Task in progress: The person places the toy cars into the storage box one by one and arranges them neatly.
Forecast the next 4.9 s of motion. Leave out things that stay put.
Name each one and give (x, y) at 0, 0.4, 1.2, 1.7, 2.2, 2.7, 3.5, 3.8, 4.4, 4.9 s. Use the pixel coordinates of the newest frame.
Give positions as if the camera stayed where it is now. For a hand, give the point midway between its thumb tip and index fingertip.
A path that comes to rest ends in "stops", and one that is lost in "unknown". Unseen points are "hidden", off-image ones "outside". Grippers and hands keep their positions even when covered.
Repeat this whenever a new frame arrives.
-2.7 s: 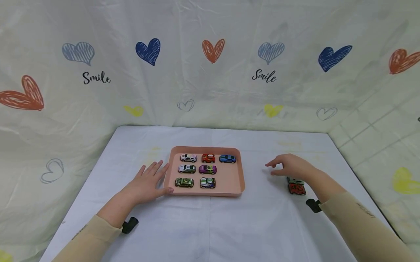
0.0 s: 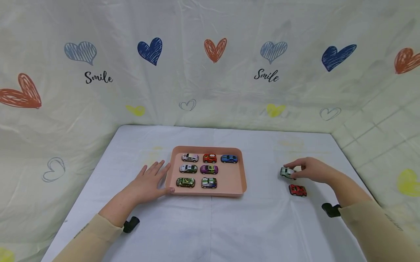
mint green toy car: (288, 172) (277, 169) (257, 161) (247, 160) (233, 163) (228, 167) stops
right hand: (293, 173) (282, 168) (262, 161) (252, 160) (237, 162) (231, 168) (233, 171) (233, 171) (233, 169) (237, 166)

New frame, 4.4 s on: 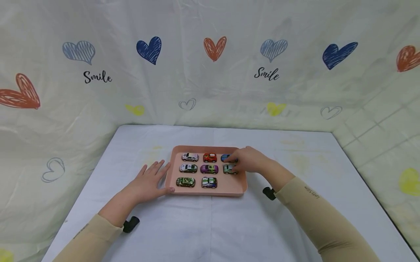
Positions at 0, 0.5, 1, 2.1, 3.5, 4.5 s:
red toy car with dark markings: (297, 189) (297, 189) (297, 189) (297, 189) (295, 187) (271, 174)
right hand: (233, 168) (238, 165) (249, 167) (289, 184) (298, 189) (273, 174)

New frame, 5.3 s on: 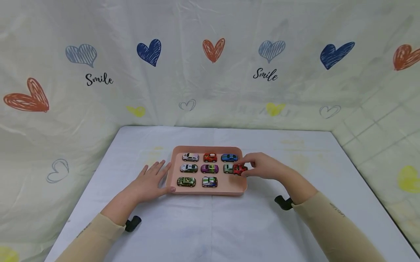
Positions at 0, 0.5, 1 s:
red toy car with dark markings: (240, 170) (232, 177) hidden
right hand: (243, 172) (234, 180) unknown

